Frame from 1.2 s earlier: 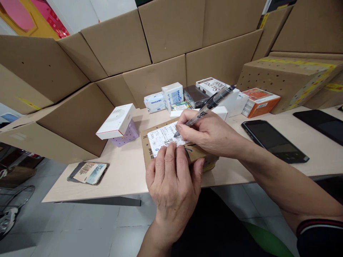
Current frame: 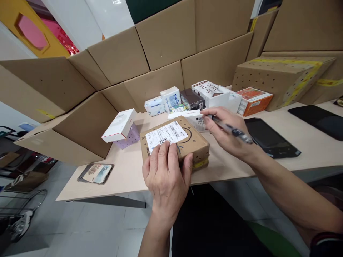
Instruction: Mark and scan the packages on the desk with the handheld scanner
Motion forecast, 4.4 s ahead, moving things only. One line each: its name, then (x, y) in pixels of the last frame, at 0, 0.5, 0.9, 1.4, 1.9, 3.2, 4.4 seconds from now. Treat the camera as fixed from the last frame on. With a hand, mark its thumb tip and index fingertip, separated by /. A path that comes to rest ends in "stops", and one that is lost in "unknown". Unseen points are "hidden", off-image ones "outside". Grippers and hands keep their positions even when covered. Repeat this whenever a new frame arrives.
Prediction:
clear and black pen: (228, 128) (212, 154) (208, 155) stops
black handheld scanner: (271, 138) (271, 138) (271, 138) (262, 135) (231, 138) (184, 147) (184, 148)
brown cardboard parcel with shipping label: (175, 143) (175, 143) (174, 142) (173, 142) (174, 143) (155, 143) (155, 142)
left hand: (188, 155)/(176, 144) (187, 156)/(175, 143) (186, 156)/(176, 142) (187, 156)/(177, 143) (186, 158)/(175, 144) (172, 159)/(163, 144) (172, 159)/(162, 142)
right hand: (206, 120)/(199, 116) (212, 145)/(202, 142) (213, 142)/(205, 133) (252, 143)/(274, 128) (226, 162)/(258, 129) (186, 168)/(200, 142) (186, 168)/(198, 142)

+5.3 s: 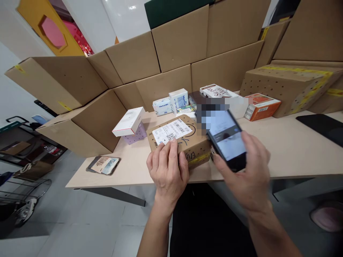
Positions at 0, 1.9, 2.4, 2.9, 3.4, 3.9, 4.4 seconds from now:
clear and black pen: (213, 154) (213, 154) (213, 154) (213, 154) (241, 128) (233, 132) (233, 135)
black handheld scanner: (225, 137) (264, 139) stops
brown cardboard parcel with shipping label: (178, 138) (139, 139) stops
flat white power bank box: (189, 116) (205, 124) (206, 124) (203, 127) (198, 133) (203, 139) (202, 134)
left hand: (181, 154)/(176, 139) (180, 129)/(173, 117) (184, 128)/(180, 118) (183, 134)/(180, 126) (179, 144)/(177, 132) (176, 151)/(179, 137) (180, 147)/(175, 140)

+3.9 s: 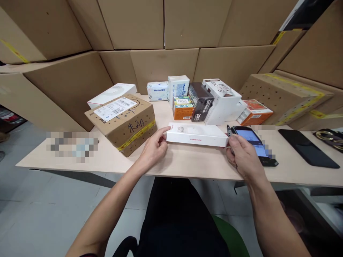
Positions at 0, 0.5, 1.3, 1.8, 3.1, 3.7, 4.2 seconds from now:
clear and black pen: (229, 133) (228, 136) (236, 133) (242, 131) (215, 131) (212, 131) (212, 130)
flat white power bank box: (196, 134) (196, 129) (198, 133) (197, 139) (190, 139) stops
left hand: (165, 142)/(171, 128) (171, 139)/(166, 130) (169, 146)/(171, 131) (164, 137)/(171, 134) (190, 153)/(191, 144) stops
right hand: (229, 135)/(224, 139) (222, 140)/(221, 134) unknown

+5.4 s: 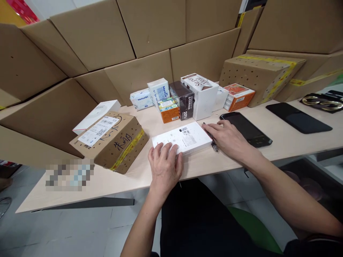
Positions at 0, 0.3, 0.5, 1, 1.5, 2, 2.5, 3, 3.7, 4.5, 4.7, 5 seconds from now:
clear and black pen: (212, 141) (217, 135) stops
black handheld scanner: (246, 128) (246, 128) (243, 128) (202, 141) (187, 145) (186, 146) (186, 146) (186, 147) (227, 134) (250, 131) stops
flat white power bank box: (182, 139) (182, 138) (182, 139) (177, 141) (173, 140) (171, 140) (172, 140) (169, 142) (179, 140) (181, 138) (179, 138) (188, 131)
left hand: (179, 154)/(177, 146) (179, 154)/(178, 146) (179, 154)/(177, 146) (176, 154)/(177, 146) (173, 154)/(174, 145) (174, 154)/(175, 143) (174, 154)/(175, 143) (174, 154)/(174, 144) (175, 154)/(177, 151) (176, 154)/(176, 147) (175, 153)/(174, 147) (142, 161)/(131, 155)
right hand: (213, 133)/(204, 125) (230, 137)/(256, 116) (234, 137)/(254, 120) (204, 158)/(218, 134) (188, 162)/(195, 141) (188, 162)/(196, 141) (188, 162)/(196, 140) (188, 162)/(195, 141) (220, 149)/(239, 128) (202, 147)/(205, 128) (198, 146)/(193, 130) (212, 138)/(206, 126)

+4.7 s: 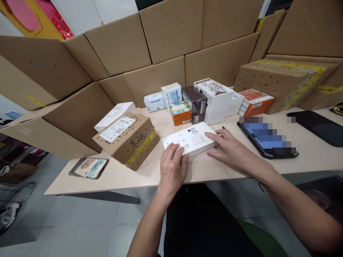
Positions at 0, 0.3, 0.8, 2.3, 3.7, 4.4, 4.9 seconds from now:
brown cardboard parcel with shipping label: (127, 140) (127, 140) (137, 127) (142, 110) stops
flat white power bank box: (190, 140) (200, 134) (209, 121) (137, 132) stops
white and blue tissue pack: (171, 95) (171, 95) (171, 95) (171, 95) (189, 138) (190, 144) (188, 146)
left hand: (185, 155)/(185, 148) (154, 159)/(146, 153) (148, 143)/(135, 131) (172, 157)/(170, 162) (175, 154)/(168, 142) (168, 155)/(162, 142) (171, 155)/(164, 140)
right hand: (209, 150)/(204, 134) (224, 142)/(218, 130) (225, 138)/(227, 131) (153, 123)/(158, 120) (208, 124)/(211, 132) (211, 129)/(219, 142) (208, 132)/(208, 130)

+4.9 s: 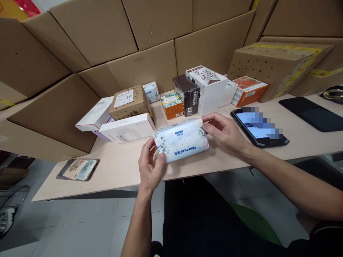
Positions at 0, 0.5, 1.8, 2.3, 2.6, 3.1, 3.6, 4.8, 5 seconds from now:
clear and black pen: hidden hidden (248, 105) (202, 112) (199, 113) (198, 115) (204, 111) (206, 131) (206, 131)
black handheld scanner: (259, 127) (259, 127) (259, 127) (259, 127) (259, 127) (259, 127) (259, 127) (259, 127) (250, 124)
left hand: (163, 152)/(155, 137) (167, 156)/(160, 141) (169, 155)/(166, 141) (170, 155)/(168, 143) stops
right hand: (201, 126)/(200, 123) (202, 132)/(200, 125) (230, 102)/(236, 94) (176, 122)/(180, 125) (177, 126)/(181, 130) (176, 129)/(180, 132) (180, 121)/(184, 126) (230, 129)/(249, 110) (239, 130)/(261, 118)

